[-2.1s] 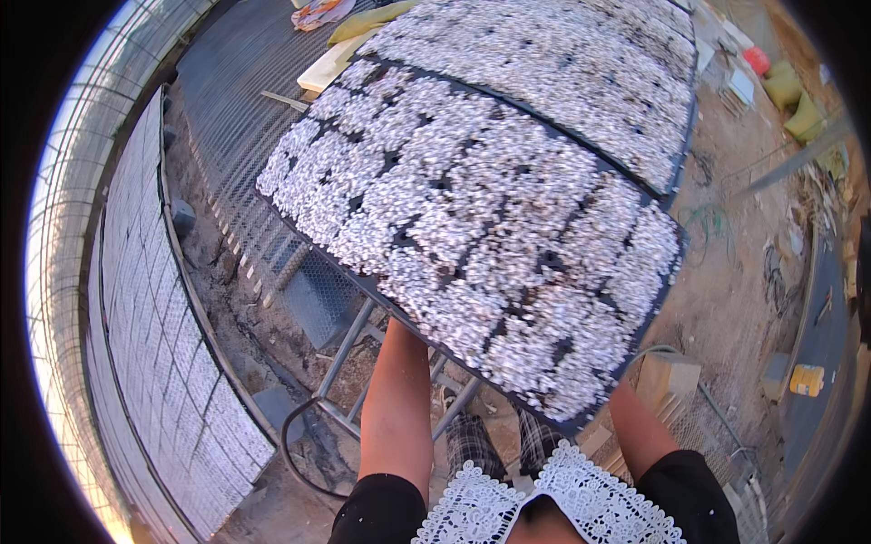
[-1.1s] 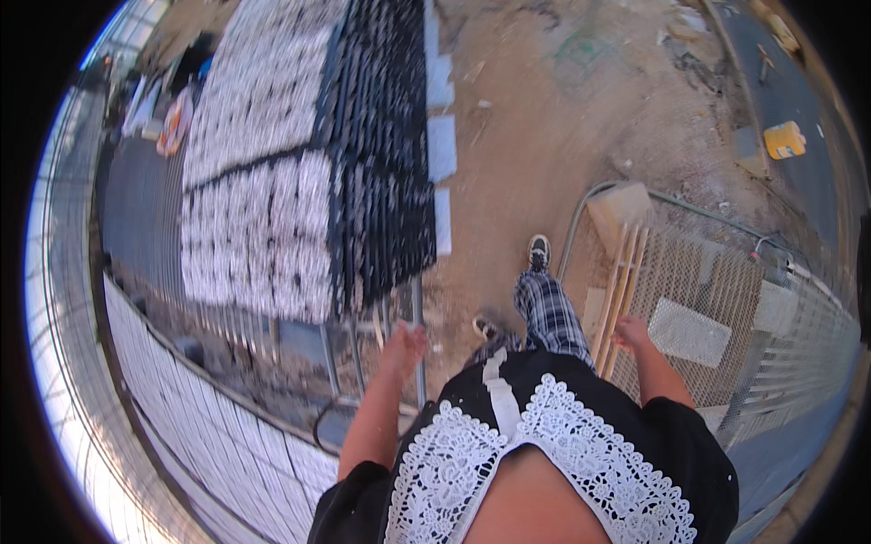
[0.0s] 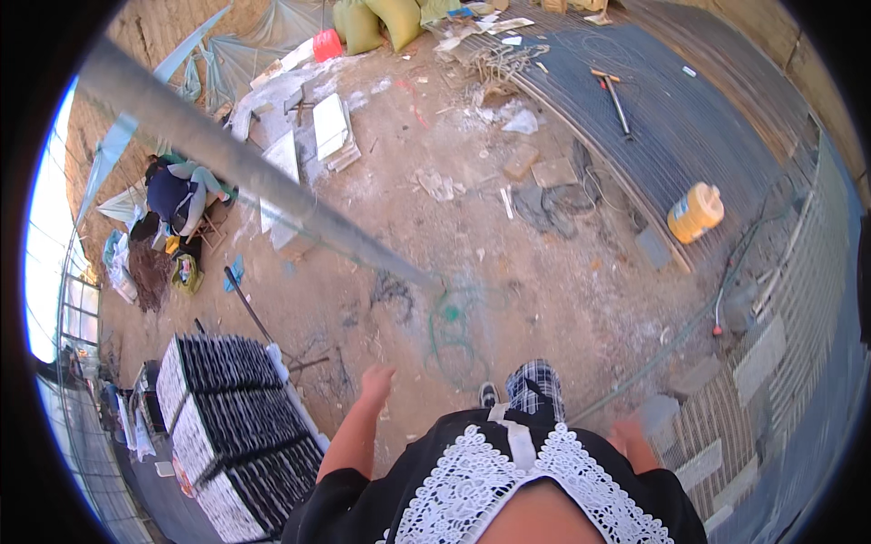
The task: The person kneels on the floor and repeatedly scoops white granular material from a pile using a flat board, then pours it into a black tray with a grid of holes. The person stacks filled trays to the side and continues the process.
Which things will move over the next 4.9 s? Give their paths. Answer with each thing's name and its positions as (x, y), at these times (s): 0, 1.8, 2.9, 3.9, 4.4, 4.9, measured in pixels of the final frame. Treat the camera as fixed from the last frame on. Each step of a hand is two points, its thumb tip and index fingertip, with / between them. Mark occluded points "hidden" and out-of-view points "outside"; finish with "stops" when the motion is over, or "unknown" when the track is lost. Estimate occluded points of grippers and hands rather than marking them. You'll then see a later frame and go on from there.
left hand: (394, 367)/(390, 375) (324, 91)/(325, 94) (258, 118)/(257, 121) (243, 121)/(244, 121) (278, 112)/(280, 114) (332, 112)/(333, 118)
right hand: (614, 418)/(608, 423) (398, 22)/(398, 24) (261, 88)/(262, 91) (229, 131)/(231, 131) (237, 126)/(240, 127) (245, 126)/(246, 128)

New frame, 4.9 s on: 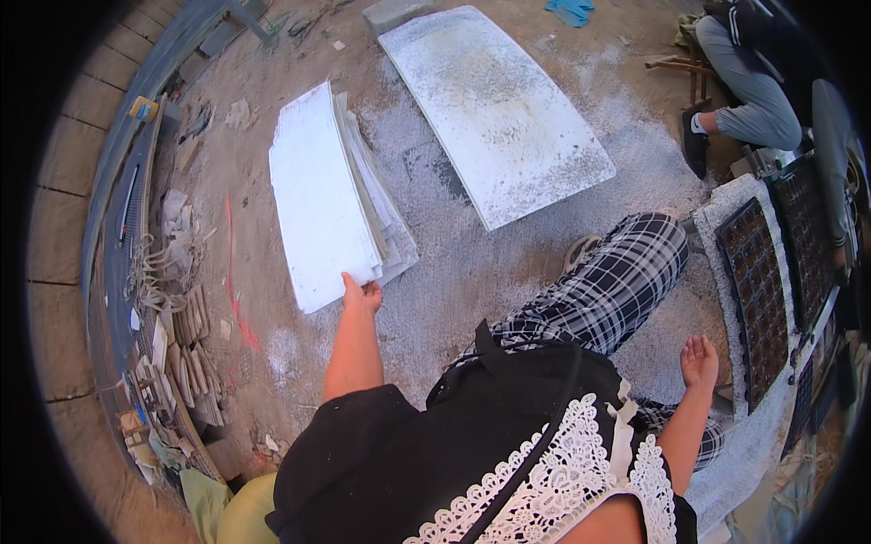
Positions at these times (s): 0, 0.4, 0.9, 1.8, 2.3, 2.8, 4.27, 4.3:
long white plastic sheet: (321, 197) (292, 161) (498, 137) (584, 122) stops
small flat white scoop board: hidden hidden hidden (679, 456) (578, 504) (569, 491) (785, 381) (787, 371)
black seedling tray: (808, 238) (808, 238) (808, 238) (808, 238) (792, 253) (783, 223) stops
left hand: (339, 270)/(355, 271) (288, 240)/(291, 235) (423, 167)/(428, 168) (805, 301)/(796, 299) (808, 263)/(796, 271) (812, 260)/(805, 263) (727, 225)/(725, 220) (727, 225)/(725, 219)
right hand: (706, 340)/(701, 337) (695, 345)/(690, 343) (728, 395)/(727, 389) (679, 465)/(679, 472) (589, 517)/(578, 521) (583, 502)/(565, 497) (808, 415)/(811, 427) (811, 403)/(815, 416)

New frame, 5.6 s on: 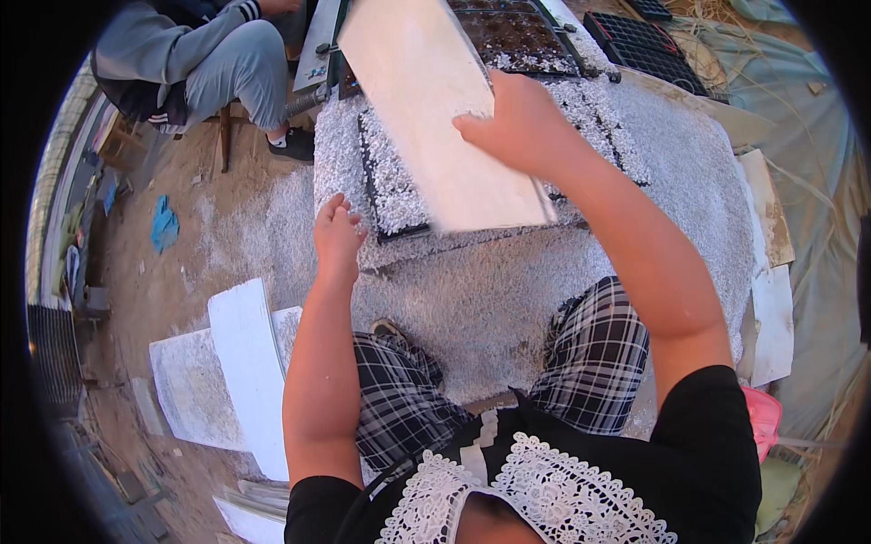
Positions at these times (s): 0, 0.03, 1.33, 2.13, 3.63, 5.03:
small flat white scoop board: (438, 109) (443, 119) (494, 142) (645, 163) (361, 165) (621, 436)
black seedling tray: (497, 156) (548, 141) (484, 173) (464, 170) (283, 324) (239, 325)
black seedling tray: (506, 44) (506, 44) (506, 44) (506, 44) (506, 44) (611, 113)
left hand: (344, 207)/(348, 200) (341, 203)/(347, 198) (336, 189)/(335, 190) (331, 178)/(334, 187) (327, 320)/(297, 305) (548, 142)/(556, 159)
right hand: (450, 146)/(457, 131) (459, 129)/(471, 120) (519, 144)/(519, 145) (665, 179)/(655, 180) (383, 164)/(390, 147) (629, 440)/(620, 448)

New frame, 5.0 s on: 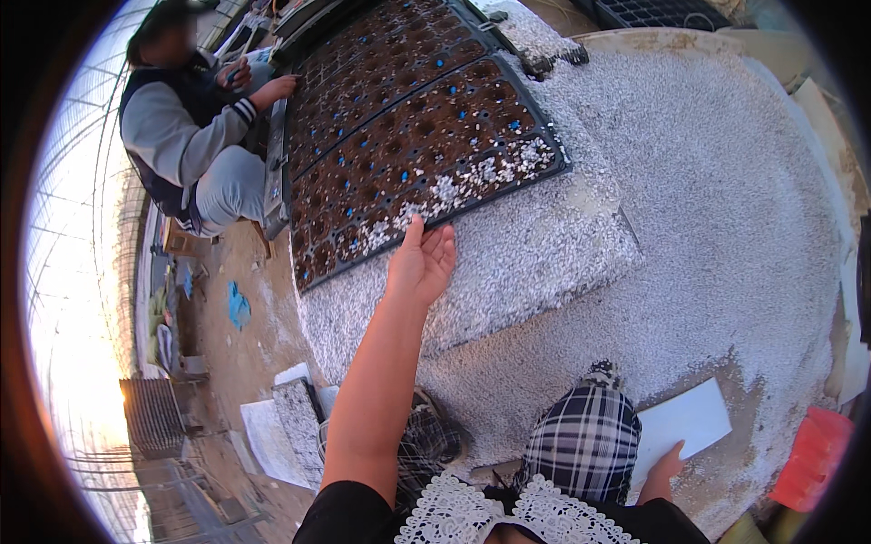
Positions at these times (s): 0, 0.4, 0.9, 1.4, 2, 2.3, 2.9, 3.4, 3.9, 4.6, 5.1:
small flat white scoop board: (678, 432) (698, 357) (704, 217) (474, 132) (353, 153) (292, 312) (368, 246) (748, 178) (629, 173) (278, 318) (295, 309)
black seedling tray: (415, 170) (459, 197) (450, 207) (412, 221) (408, 231) (400, 228) (437, 227) (434, 236) (384, 261) (292, 408) (328, 418)
left hand: (413, 217)/(432, 228) (449, 271)/(470, 281) (294, 301)/(287, 291) (327, 305)/(326, 290) (335, 323)/(331, 300) (334, 317)/(341, 298) (326, 312)/(339, 306) (318, 326)/(329, 317) (301, 285)/(314, 289) (272, 482)/(278, 481) (327, 501)/(334, 493)
right hand: (685, 438)/(680, 444) (675, 315)/(672, 324) (738, 225)/(743, 221) (516, 50)/(553, 18) (404, 199)/(409, 185) (291, 346)/(288, 334) (364, 230)/(382, 212) (763, 149)/(762, 152) (657, 185)/(648, 183) (277, 317)/(284, 297) (291, 305)/(305, 284)

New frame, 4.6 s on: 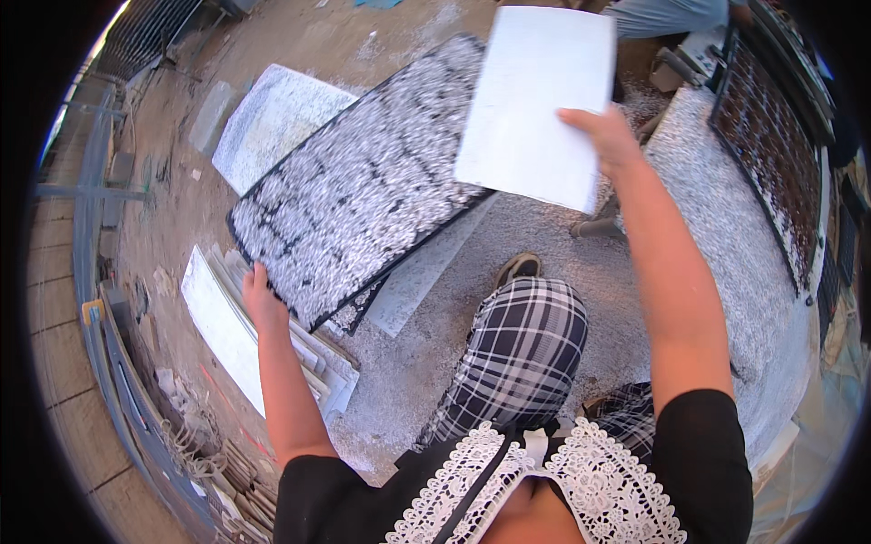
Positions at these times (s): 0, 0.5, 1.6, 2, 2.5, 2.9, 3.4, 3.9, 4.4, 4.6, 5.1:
small flat white scoop board: (538, 106) (547, 115) (735, 415) (674, 456) (562, 469) (614, 421) (664, 394) (779, 377) (819, 388) (812, 325) (703, 221)
black seedling tray: (365, 184) (377, 219) (346, 209) (351, 198) hidden hidden hidden (368, 214) stops
black seedling tray: (765, 163) (765, 163) (765, 163) (765, 163) (765, 163) (753, 210) (746, 279) (750, 290) (753, 289) (762, 298) (769, 305)
left hand: (257, 264)/(266, 265) (299, 316)/(310, 308) (319, 246)/(322, 242) (398, 211)/(382, 213) (730, 243)/(714, 245) (737, 207)/(728, 220) (717, 275)/(707, 287) (708, 204)/(705, 188) (658, 196)/(647, 183) (664, 220)/(659, 205) (663, 229)/(669, 212)
right hand: (561, 114)/(563, 100) (570, 117)/(576, 110) (739, 431)/(741, 426) (663, 472)/(658, 470) (559, 485)/(550, 488) (625, 416)/(618, 417) (652, 425)/(646, 424) (793, 403)/(794, 400) (823, 396)/(829, 388) (792, 365)/(797, 357) (672, 238)/(676, 219)

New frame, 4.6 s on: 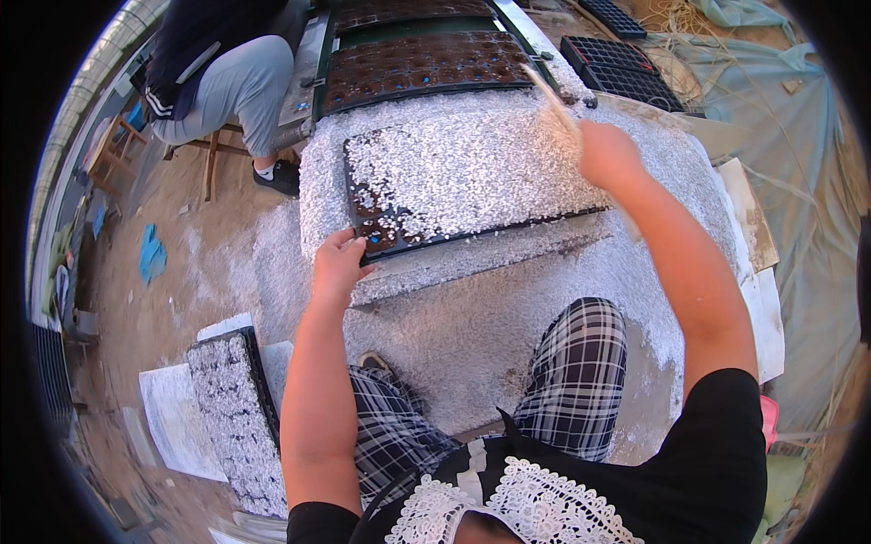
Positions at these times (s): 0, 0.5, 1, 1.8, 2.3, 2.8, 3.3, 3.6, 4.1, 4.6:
small flat white scoop board: (558, 109) (343, 230) (405, 178) (677, 190) (618, 178) (349, 192) (277, 261) (374, 200) (569, 201) (645, 220)
black seedling tray: (470, 177) (478, 173) (489, 173) (472, 189) (463, 189) (275, 320) (272, 398) (271, 391) (258, 394) (253, 395)
left hand: (360, 241)/(358, 233) (364, 247)/(366, 227) (332, 224)/(346, 224) (329, 199)/(336, 198) (341, 190)/(345, 199) (222, 416)/(227, 415) (278, 500)/(283, 494) (275, 497)/(270, 491) (260, 487)/(263, 482) (257, 487)/(274, 470)
right hand: (584, 152)/(584, 140) (335, 266)/(328, 254) (413, 158)/(426, 150) (696, 187)/(685, 193) (640, 182)/(627, 188) (367, 181)/(373, 167) (278, 246)/(288, 236) (392, 178)/(391, 161) (596, 190)/(587, 179) (666, 220)/(672, 209)

